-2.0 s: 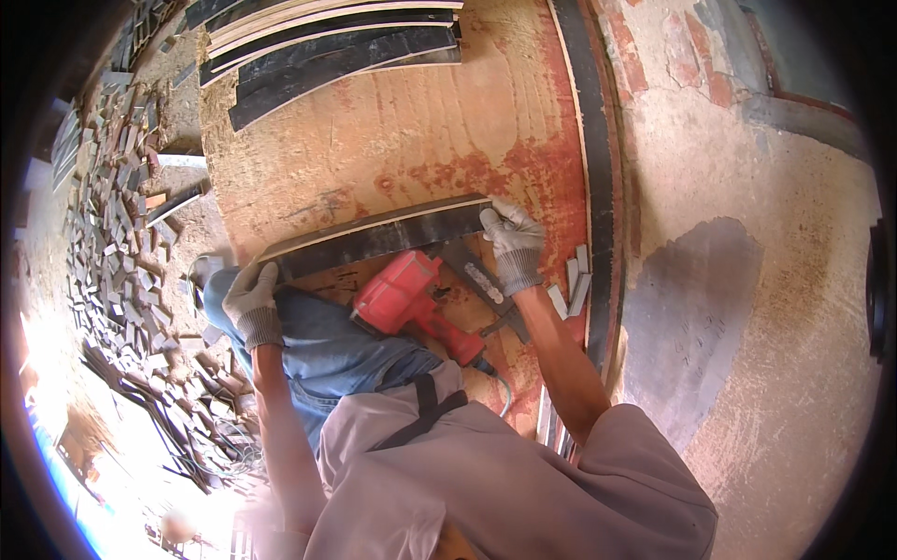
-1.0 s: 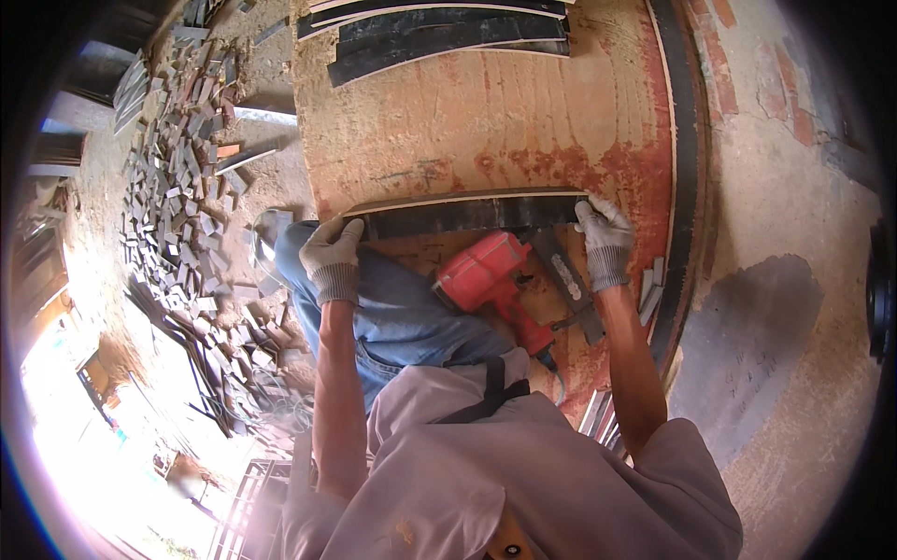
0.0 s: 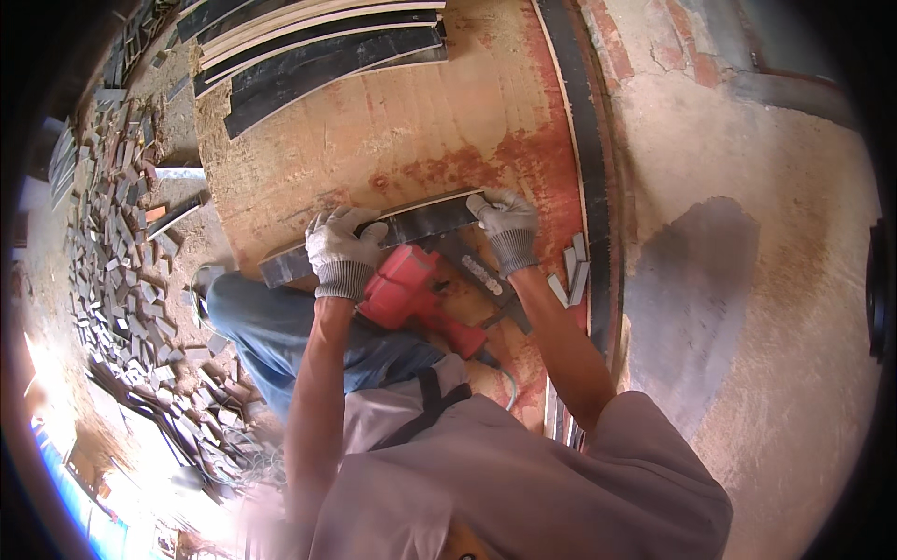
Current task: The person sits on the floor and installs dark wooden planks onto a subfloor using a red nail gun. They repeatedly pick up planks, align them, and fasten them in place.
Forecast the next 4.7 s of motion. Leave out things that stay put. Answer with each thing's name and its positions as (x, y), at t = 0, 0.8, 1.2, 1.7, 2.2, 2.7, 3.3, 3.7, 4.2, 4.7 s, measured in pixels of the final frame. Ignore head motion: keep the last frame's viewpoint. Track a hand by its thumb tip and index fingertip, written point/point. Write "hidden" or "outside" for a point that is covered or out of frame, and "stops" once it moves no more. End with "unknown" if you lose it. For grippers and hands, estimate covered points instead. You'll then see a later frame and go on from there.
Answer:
red nail gun: (418, 294) (446, 294) (555, 250) (548, 242) (509, 247) (471, 253) (483, 269) (510, 284) (488, 290) (455, 303)
pair of black planks: (392, 228) (367, 243) (364, 245) (364, 244) (363, 247) (359, 249) (253, 370) (384, 284) (378, 289) (371, 284)
left hand: (379, 227)/(372, 217) (376, 220)/(372, 215) (378, 221)/(374, 217) (377, 219)/(375, 219) (379, 219)/(375, 217) (380, 216)/(375, 217) (281, 240)/(274, 264) (342, 244)/(351, 248) stops
right hand: (469, 196)/(476, 193) (452, 336)/(477, 274) (540, 280)/(550, 307) (543, 263)/(540, 277) (510, 278)/(500, 274) (482, 283)/(484, 295) (493, 282)/(501, 299) (515, 299)/(522, 316) (497, 303)/(493, 307) (472, 311)/(473, 322)

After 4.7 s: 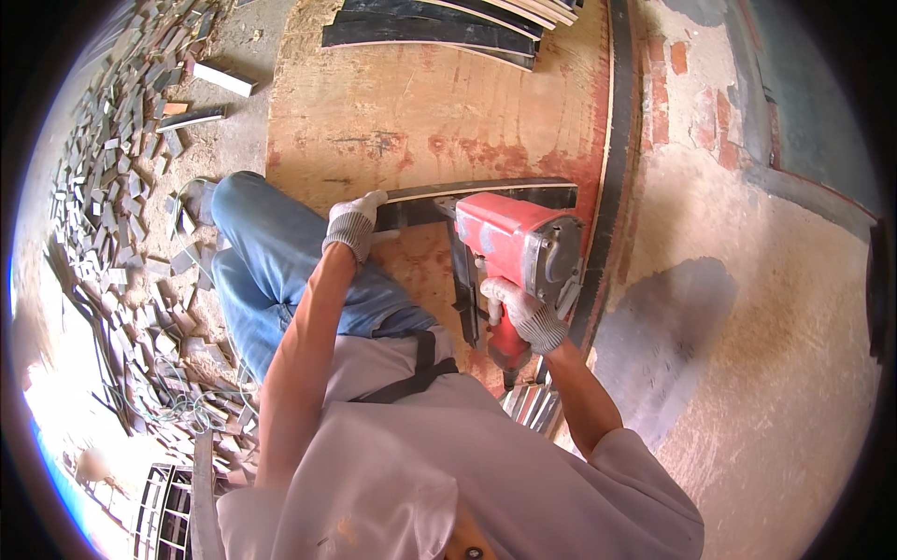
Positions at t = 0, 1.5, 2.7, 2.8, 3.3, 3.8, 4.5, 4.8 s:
red nail gun: (507, 252) (426, 251) stops
pair of black planks: (462, 196) (223, 75) stops
dark grey plank: hidden (415, 19) (445, 10) (449, 7) (418, 161) (409, 145) (533, 122) (527, 117)
black plank: hidden hidden hidden hidden (386, 115) (383, 123) (387, 119) (392, 135)
left hand: (381, 189)/(385, 198) (218, 178)/(229, 162) (344, 184)/(331, 171) (340, 184)/(328, 171) (327, 163)/(281, 142) (328, 122)/(325, 81) (321, 185)/(308, 154) (312, 179)/(306, 163)
right hand: (489, 284)/(484, 296) (457, 214)/(469, 209) (504, 41)/(494, 7) (501, 39)/(495, 4) (466, 158)/(463, 131) (480, 173)/(483, 148) (604, 177)/(609, 162) (623, 181)/(615, 178)

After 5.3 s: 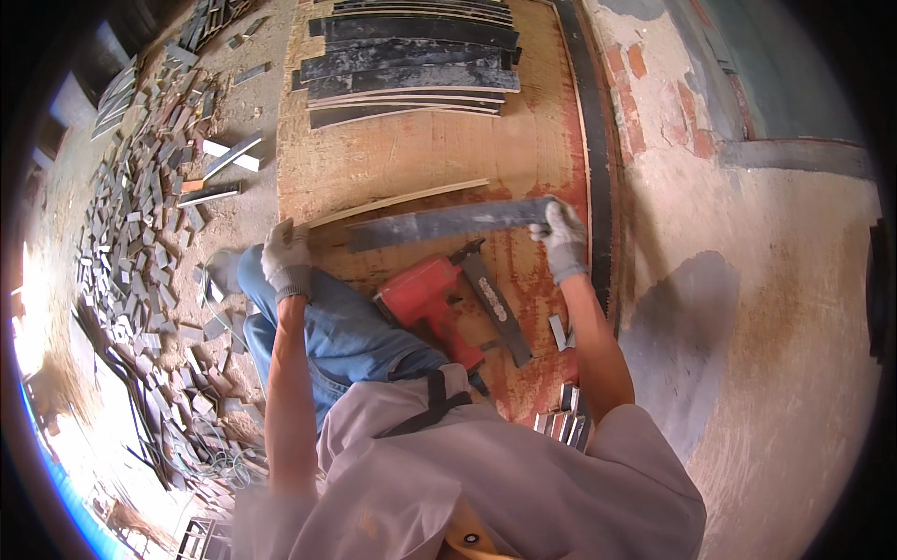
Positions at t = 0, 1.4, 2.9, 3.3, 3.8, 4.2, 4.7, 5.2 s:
red nail gun: (432, 298) (432, 298) (432, 298) (432, 298) (432, 298) (432, 298) (441, 298) (558, 219)
dark grey plank: (451, 221) (400, 225) (413, 217) (424, 217) (413, 217) (417, 215) stops
left hand: (304, 227)/(289, 221) (305, 242)/(293, 235) (352, 227)/(344, 208) (413, 221)/(400, 209) (421, 234)/(402, 206) (413, 211)/(406, 209) stops
right hand: (554, 203)/(548, 200) (494, 208)/(496, 204) (487, 204)/(493, 203) (485, 204)/(493, 206) (485, 201)/(491, 202) (489, 220)/(504, 209) (441, 332)/(469, 293) (552, 254)/(561, 269)

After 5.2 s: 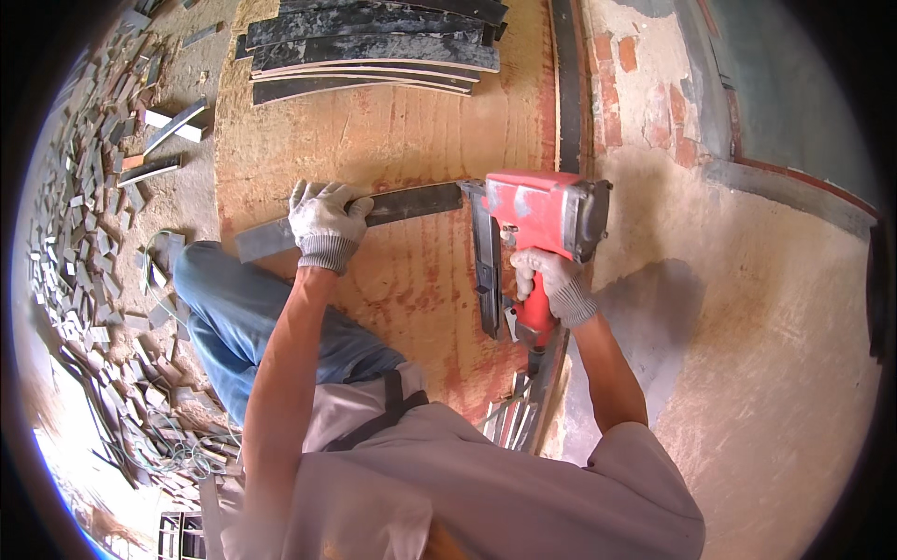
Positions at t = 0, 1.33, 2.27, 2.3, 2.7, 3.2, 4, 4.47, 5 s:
red nail gun: (530, 224) (489, 226) (491, 252) (491, 254) (473, 267) (456, 276) (429, 282) (439, 281) (394, 295)
dark grey plank: (376, 210) (378, 209) (369, 208) (378, 208) (416, 213) (413, 209) (417, 200) (414, 204) (117, 159)
left hand: (366, 201)/(363, 197) (366, 201)/(360, 198) (271, 219)/(269, 234) (281, 220)/(283, 233) (352, 266)/(335, 243) (353, 259)/(331, 240) (330, 233)/(337, 233) (322, 232)/(332, 237) (147, 280)/(170, 250)
right hand: (519, 258)/(527, 275) (484, 262)/(475, 261) (485, 281)/(482, 292) (485, 284)/(482, 295) (463, 305)/(464, 315) (447, 311)/(447, 322) (423, 317)/(420, 316) (431, 333)/(431, 316) (404, 296)/(424, 275)

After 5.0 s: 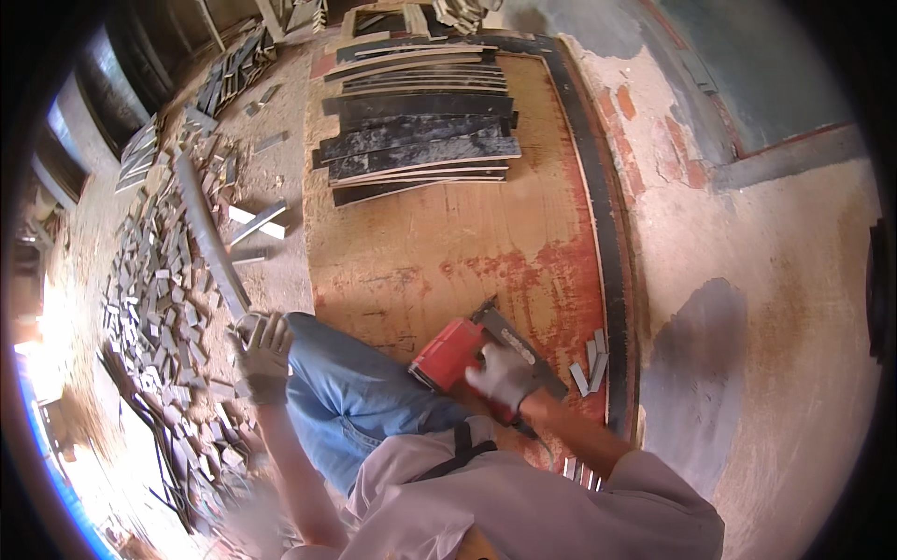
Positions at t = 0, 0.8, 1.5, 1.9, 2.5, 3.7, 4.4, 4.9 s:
dark grey plank: (212, 241) (236, 242) stops
pair of dark planks: hidden (400, 153) (405, 281) (432, 284) (429, 289) (417, 296) (417, 297) (424, 293)
left hand: (244, 339)/(266, 319) (324, 321)/(342, 312) (326, 298)/(303, 292) (340, 299)/(319, 299) (318, 300)/(316, 296) (330, 312)/(321, 310) (329, 313)/(315, 315) (433, 311)/(419, 275)
right hand: (472, 358)/(488, 339) (467, 145)/(463, 130) (472, 278)/(463, 254) (505, 285)/(515, 264) (528, 256)/(523, 255) (503, 264)/(501, 264) (501, 267)/(502, 268) (501, 269)/(504, 272)

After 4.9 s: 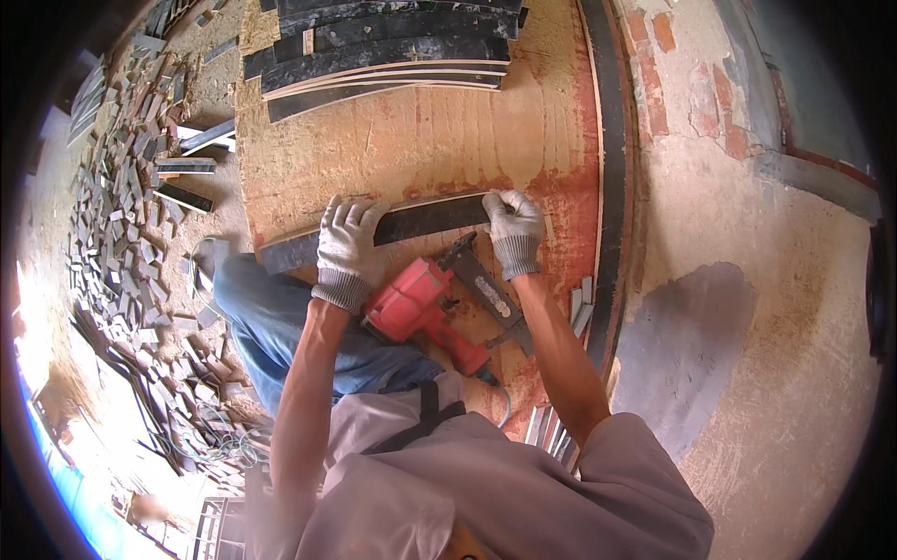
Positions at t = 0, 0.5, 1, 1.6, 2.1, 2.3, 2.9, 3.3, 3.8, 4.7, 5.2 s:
red nail gun: (422, 305) (422, 305) (422, 305) (423, 304) (539, 278) (549, 247) (545, 241) (511, 244) (486, 246) (534, 280) (523, 293)
pair of dark planks: (390, 224) (387, 227) (387, 225) (389, 223) (388, 223) (391, 222) (389, 224) (389, 225) (386, 227) (439, 214) (454, 227)
left hand: (399, 249)/(382, 205) (395, 247)/(379, 207) (384, 220)/(376, 212) (382, 217)/(380, 211) (381, 214)/(377, 210) (382, 214)/(378, 210) (382, 214)/(378, 210) (384, 215)/(379, 210) (379, 213)/(371, 208) (342, 238)/(342, 242) (364, 252)/(370, 251)
right hand: (487, 198)/(490, 201) (480, 200)/(486, 202) (472, 197)/(479, 198) (424, 336)/(464, 288) (519, 317)/(528, 313) (532, 284)/(541, 305) (535, 268)/(538, 288) (498, 283)/(497, 288) (479, 287)/(478, 295) (519, 310)/(521, 326) (510, 318)/(515, 340)

